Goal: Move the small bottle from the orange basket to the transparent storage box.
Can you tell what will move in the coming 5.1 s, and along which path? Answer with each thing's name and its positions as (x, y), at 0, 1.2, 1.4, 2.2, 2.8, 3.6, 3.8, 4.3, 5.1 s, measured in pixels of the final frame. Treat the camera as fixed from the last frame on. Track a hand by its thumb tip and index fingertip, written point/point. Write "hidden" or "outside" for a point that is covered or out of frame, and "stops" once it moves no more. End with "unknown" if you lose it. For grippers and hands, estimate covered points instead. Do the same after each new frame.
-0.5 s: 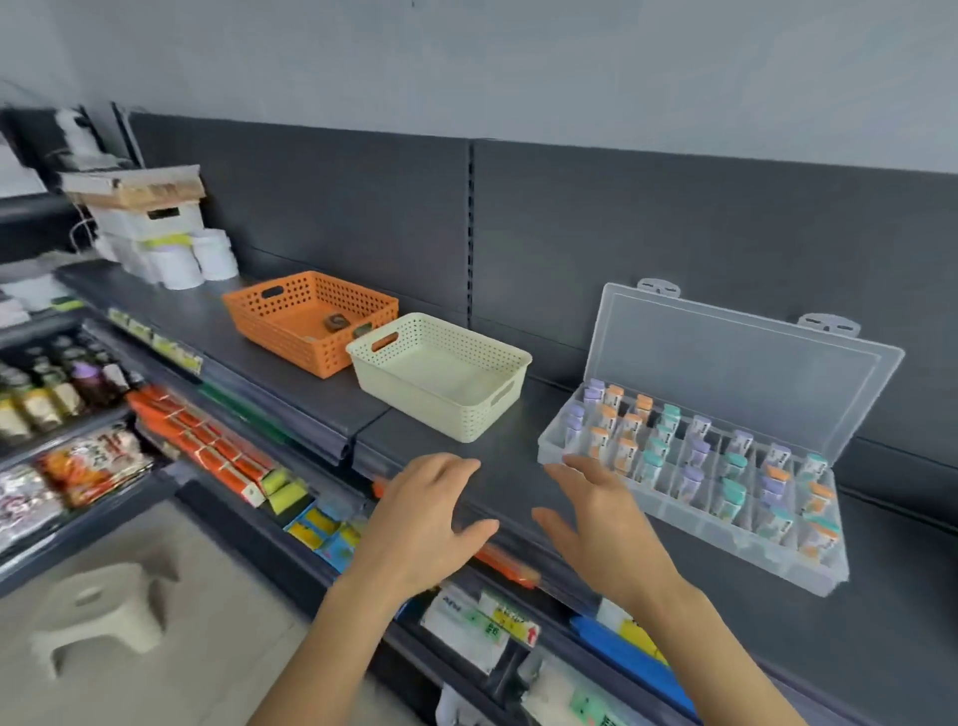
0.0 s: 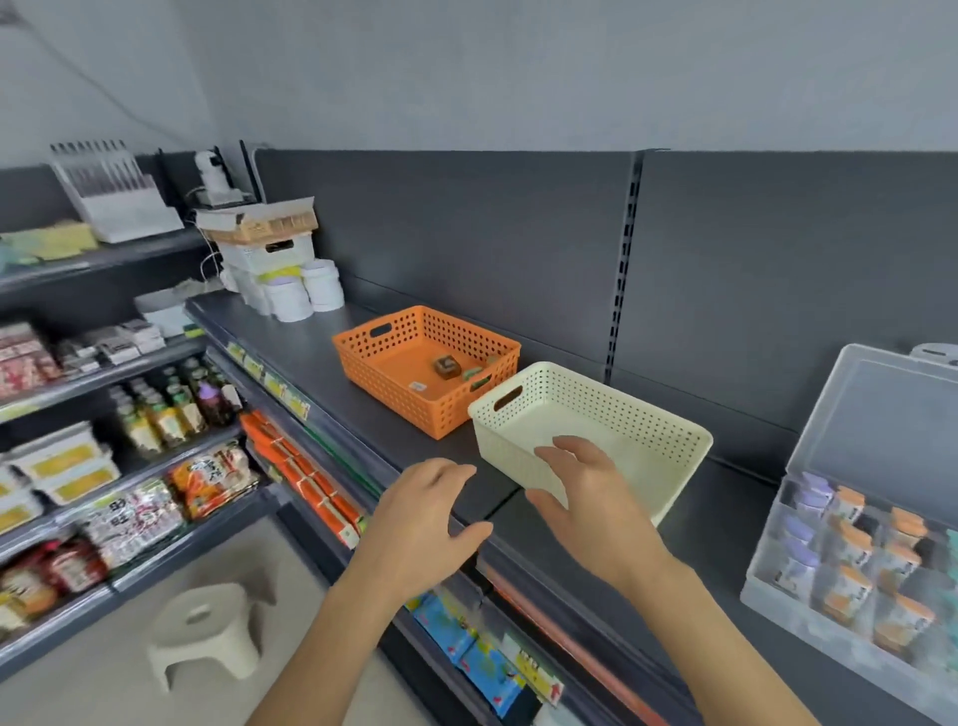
small bottle with brown cap: (446, 365) (440, 359) (447, 368) (434, 354) (429, 356) (428, 349) (429, 350) (438, 336) (641, 476)
small bottle with green cap: (472, 373) (462, 366) (466, 368) (464, 386) (463, 399) (465, 352) (465, 351) (462, 365) (704, 611)
small bottle with brown cap: (491, 359) hidden hidden hidden hidden (422, 311) (418, 309) (418, 313) (647, 515)
left hand: (494, 512)/(480, 449) (430, 347)/(447, 328) (434, 366)/(459, 339) (419, 352)/(442, 339) (414, 355)/(439, 339) (420, 345)/(436, 333) (422, 346)/(442, 332) (431, 336)/(450, 321) (634, 510)/(675, 467)
right hand: (531, 482)/(536, 437) (452, 353)/(459, 337) (460, 354)/(464, 336) (444, 377)/(459, 342) (435, 393)/(455, 367) (445, 319)/(453, 319) (444, 316)/(448, 320) (434, 321)/(455, 323) (667, 511)/(701, 522)

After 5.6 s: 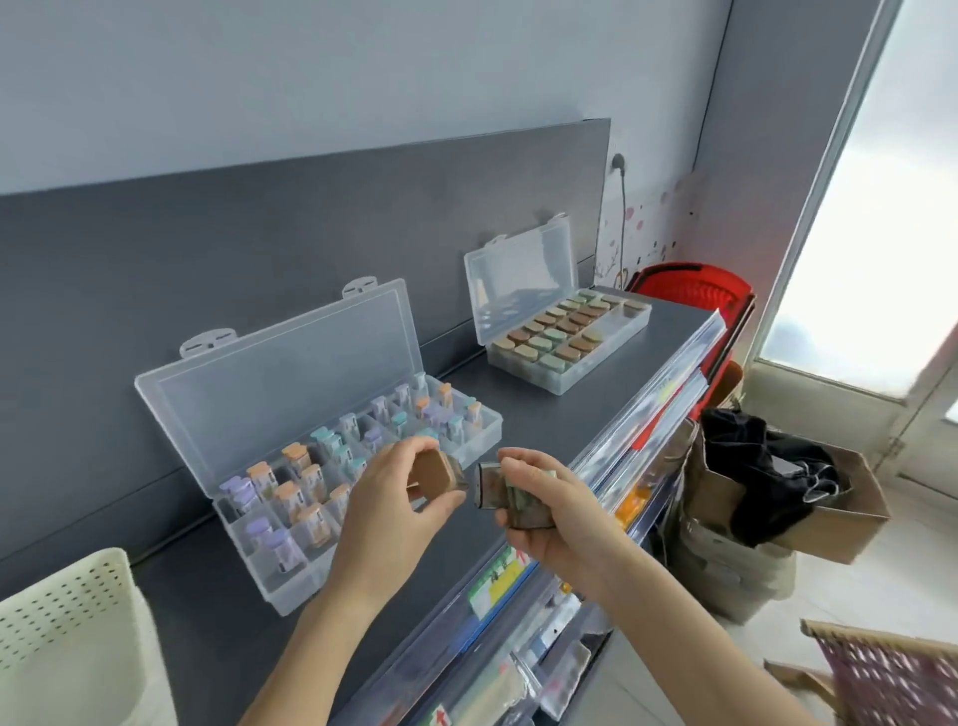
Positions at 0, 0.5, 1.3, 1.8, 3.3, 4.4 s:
small bottle with brown cap: (436, 473) (537, 343) (612, 293) (612, 316) (629, 308) (629, 308)
small bottle with green cap: (528, 501) (606, 347) (646, 284) (640, 294) (633, 290) (631, 309)
small bottle with brown cap: (493, 485) (580, 348) (629, 290) (627, 302) (602, 296) (617, 311)
left hand: (464, 495)/(444, 447) (553, 363)/(543, 331) (622, 301)/(606, 283) (626, 323)/(603, 307) (613, 295)/(601, 277) (636, 313)/(610, 298)
right hand: (494, 472)/(492, 463) (577, 352)/(575, 330) (632, 294)/(622, 276) (627, 301)/(618, 284) (631, 305)/(618, 286) (638, 313)/(617, 292)

